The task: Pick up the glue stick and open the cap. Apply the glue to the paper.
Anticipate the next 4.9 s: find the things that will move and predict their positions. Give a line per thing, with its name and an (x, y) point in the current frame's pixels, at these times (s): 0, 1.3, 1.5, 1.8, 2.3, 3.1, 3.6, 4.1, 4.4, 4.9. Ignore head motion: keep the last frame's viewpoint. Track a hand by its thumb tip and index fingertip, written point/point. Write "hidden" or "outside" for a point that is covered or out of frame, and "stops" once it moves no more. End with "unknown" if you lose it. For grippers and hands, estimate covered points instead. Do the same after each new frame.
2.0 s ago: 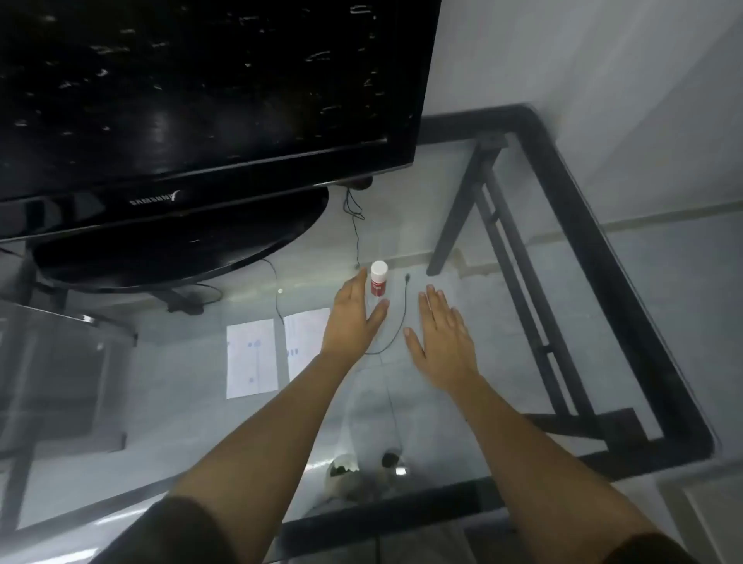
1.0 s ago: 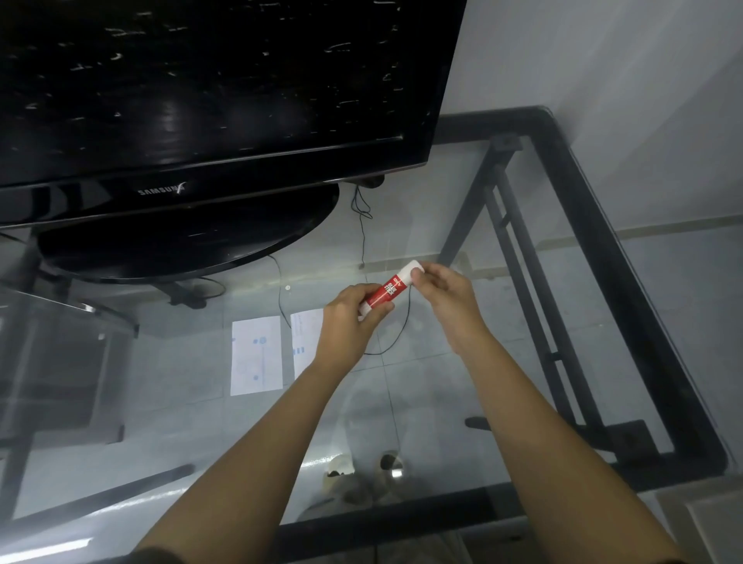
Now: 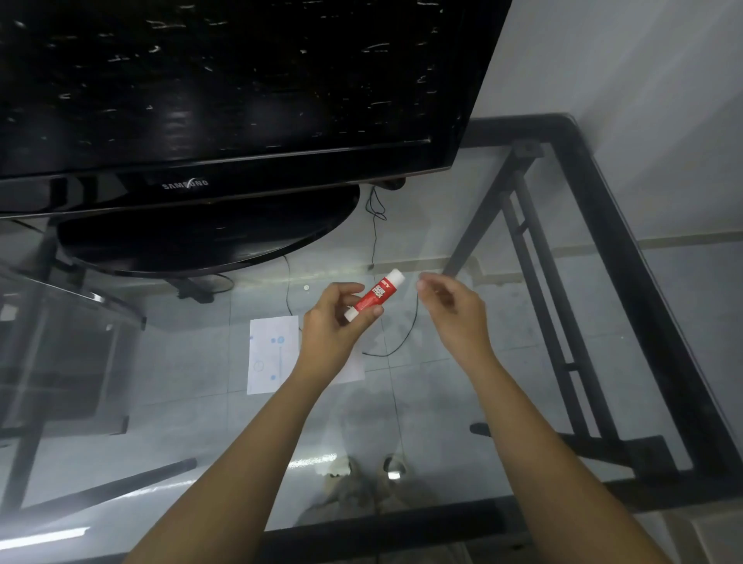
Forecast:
red and white glue stick: (375, 295) (373, 294) (377, 290) (377, 285) (368, 286) (360, 284) (347, 288) (310, 287) (316, 333) (310, 360)
small white paper with blue marks: (352, 365) (352, 365) (352, 365) (352, 365) (352, 365) (352, 365) (352, 365) (346, 349) (368, 383) (373, 364)
left hand: (379, 305)/(362, 288) (342, 307)/(348, 311) (365, 316)/(355, 313) (349, 305)/(359, 310) (352, 311)/(349, 309) (350, 314)/(344, 306) (338, 320)/(337, 304) (299, 323)/(299, 308) (298, 356)/(301, 345) (321, 362)/(309, 349)
right hand: (416, 283)/(417, 274) (382, 274)/(373, 282) (386, 268)/(378, 277) (383, 265)/(377, 276) (373, 267)/(367, 278) (365, 265)/(359, 279) (353, 277)/(352, 266) (362, 367)/(364, 315) (381, 405)/(382, 357) (389, 391)/(389, 338)

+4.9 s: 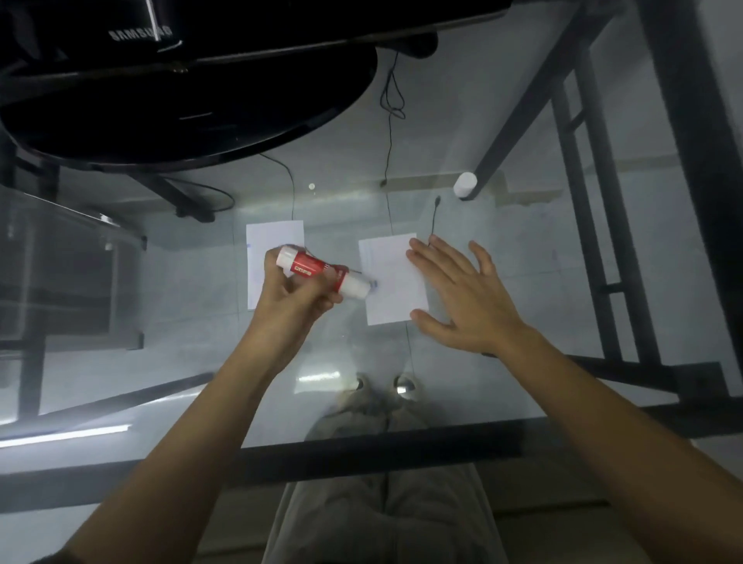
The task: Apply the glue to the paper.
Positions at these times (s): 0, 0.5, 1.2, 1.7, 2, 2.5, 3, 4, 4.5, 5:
red and white glue stick: (319, 270) (362, 307) (382, 300) (383, 292) (367, 222) (377, 219) (386, 233) (412, 243) (416, 274) (409, 202)
left hand: (333, 273)/(318, 258) (372, 324)/(370, 301) (393, 316)/(390, 297) (394, 311)/(390, 292) (384, 246)/(377, 232) (392, 237)/(383, 222) (399, 248)/(391, 234) (421, 258)/(412, 242) (424, 293)/(421, 275) (417, 217)/(407, 205)
right hand: (411, 309)/(413, 250) (408, 311)/(412, 250) (411, 310)/(414, 249) (408, 311)/(412, 248) (408, 312)/(411, 247) (407, 312)/(413, 244) (406, 310)/(436, 230) stops

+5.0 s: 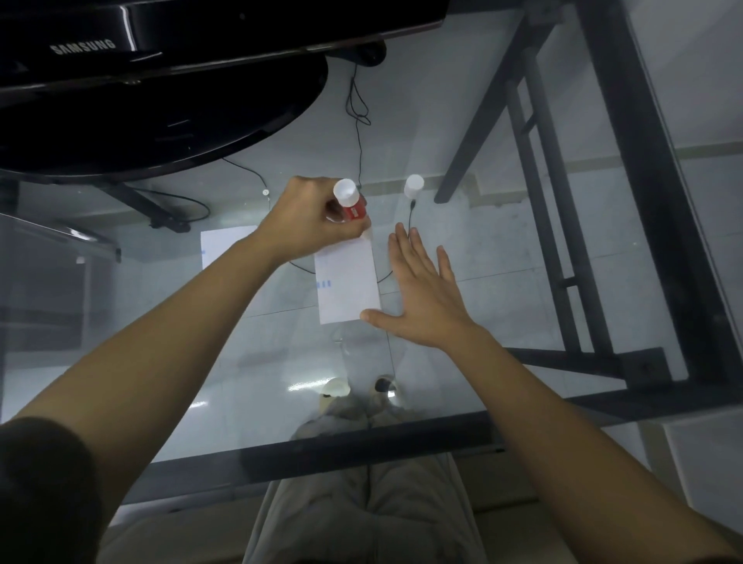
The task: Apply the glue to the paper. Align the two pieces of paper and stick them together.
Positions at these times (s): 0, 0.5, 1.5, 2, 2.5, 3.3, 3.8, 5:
red and white glue stick: (352, 203) (290, 244) (382, 174) stops
small white paper with blue marks: (346, 279) (346, 279) (346, 279) (346, 279) (343, 281) (418, 256) (336, 260) (333, 274)
small white paper with blue printed diagram: (221, 247) (221, 247) (221, 247) (221, 247) (231, 271) (333, 273) (326, 302) hidden
left hand: (363, 218)/(355, 207) (277, 245)/(277, 247) (389, 198)/(379, 165) (249, 270)/(249, 237) (242, 303)/(238, 272) (338, 298)/(329, 266) (314, 243)/(311, 264) (304, 248)/(300, 252)
right hand: (360, 309)/(393, 231) (364, 310)/(366, 256) (404, 253)/(428, 209) (369, 286)/(402, 241) (353, 309)/(382, 250) (418, 285)/(422, 271) (342, 305)/(352, 281) (356, 234)/(358, 234)

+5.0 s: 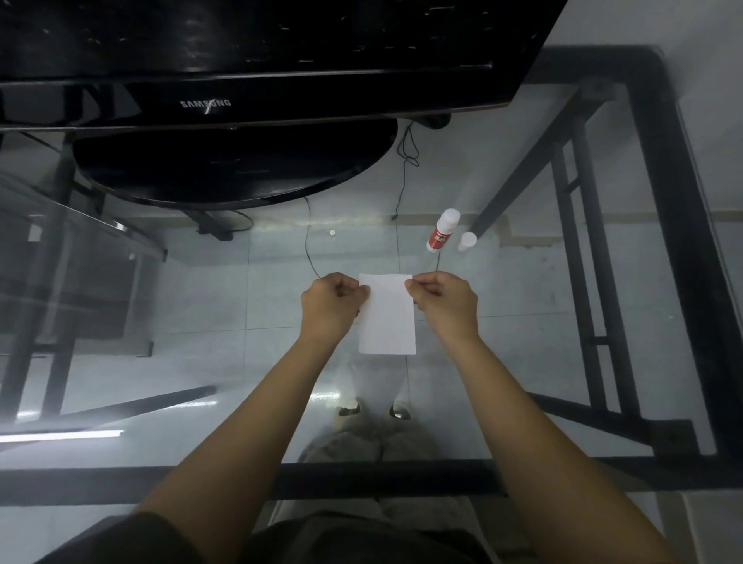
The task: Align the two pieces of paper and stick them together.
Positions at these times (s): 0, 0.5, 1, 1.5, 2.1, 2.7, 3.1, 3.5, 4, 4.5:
left hand: (363, 287)/(360, 291) (362, 287)/(358, 291) (362, 287)/(357, 290) (360, 284)/(347, 281) (365, 311)/(376, 273) (346, 351)/(373, 310) (355, 340)/(372, 309) (374, 323)/(366, 278) (373, 343)/(365, 282) (374, 343)/(366, 281)
right hand: (410, 280)/(412, 280) (410, 278)/(411, 277) (408, 277)/(412, 277) (400, 294)/(394, 280) (396, 310)/(386, 286) (397, 308)/(389, 284) (398, 308)/(388, 284) (395, 310)/(388, 282) (395, 315)/(388, 281) (389, 376)/(387, 329)

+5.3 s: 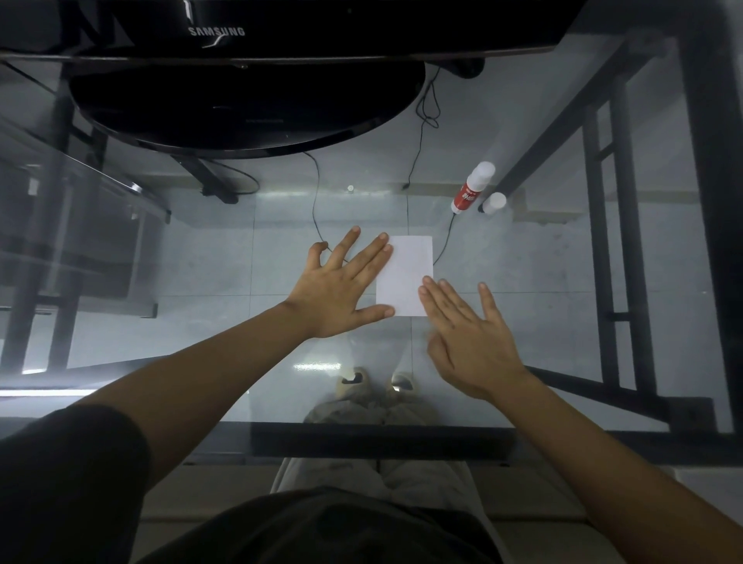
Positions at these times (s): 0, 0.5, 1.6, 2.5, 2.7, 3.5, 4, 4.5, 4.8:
left hand: (392, 305)/(385, 241) (392, 305)/(384, 242) (390, 295)/(383, 236) (398, 277)/(397, 232) (412, 280)/(414, 237) (387, 310)/(379, 245) (390, 313)/(379, 237) (466, 206)/(452, 167) (481, 197)/(467, 179)
right hand: (430, 329)/(426, 282) (416, 299)/(415, 253) (427, 295)/(435, 242) (427, 296)/(435, 244) (427, 297)/(436, 243) (425, 296)/(435, 241) (424, 286)/(437, 236) (474, 284)/(496, 242) (472, 284)/(495, 243)

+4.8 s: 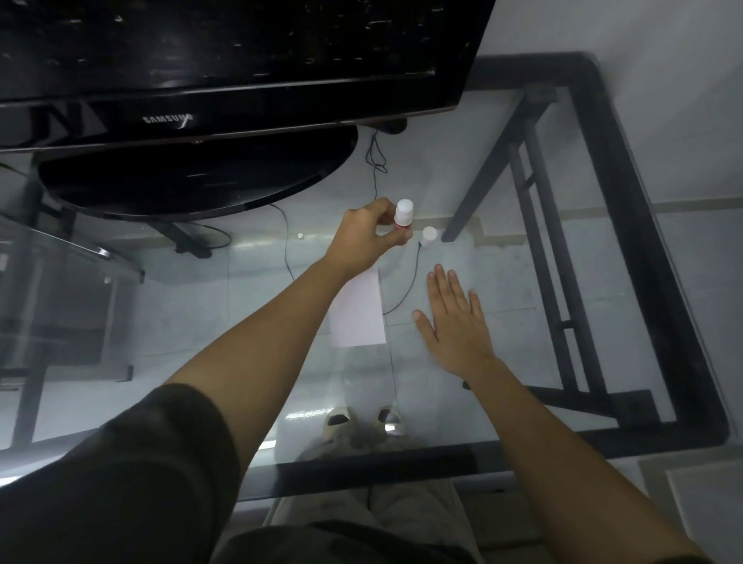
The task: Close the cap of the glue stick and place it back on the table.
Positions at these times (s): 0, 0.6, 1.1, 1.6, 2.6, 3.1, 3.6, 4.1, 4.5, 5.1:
red and white glue stick: (403, 221) (340, 237) (354, 226) (360, 209) (347, 199) (347, 194) (350, 196) (333, 200) (325, 196) (336, 206)
white glue stick cap: (428, 235) (428, 235) (428, 235) (428, 235) (428, 235) (428, 235) (428, 235) (428, 235) (427, 240) (384, 179)
left hand: (410, 233)/(397, 219) (347, 245)/(320, 252) (352, 260)/(323, 241) (342, 235)/(332, 233) (322, 218)/(324, 228) (321, 212)/(325, 222) (332, 214)/(319, 209) (322, 240)/(303, 224) (313, 238)/(293, 221) (323, 243)/(304, 224)
right hand: (417, 310)/(434, 271) (379, 238)/(371, 237) (372, 199)/(363, 209) (389, 186)/(375, 188) (380, 176)/(371, 175) (382, 170)/(373, 169) (380, 172)/(374, 170) (429, 225)/(436, 197) (427, 251)/(425, 236) (388, 185)/(383, 161)

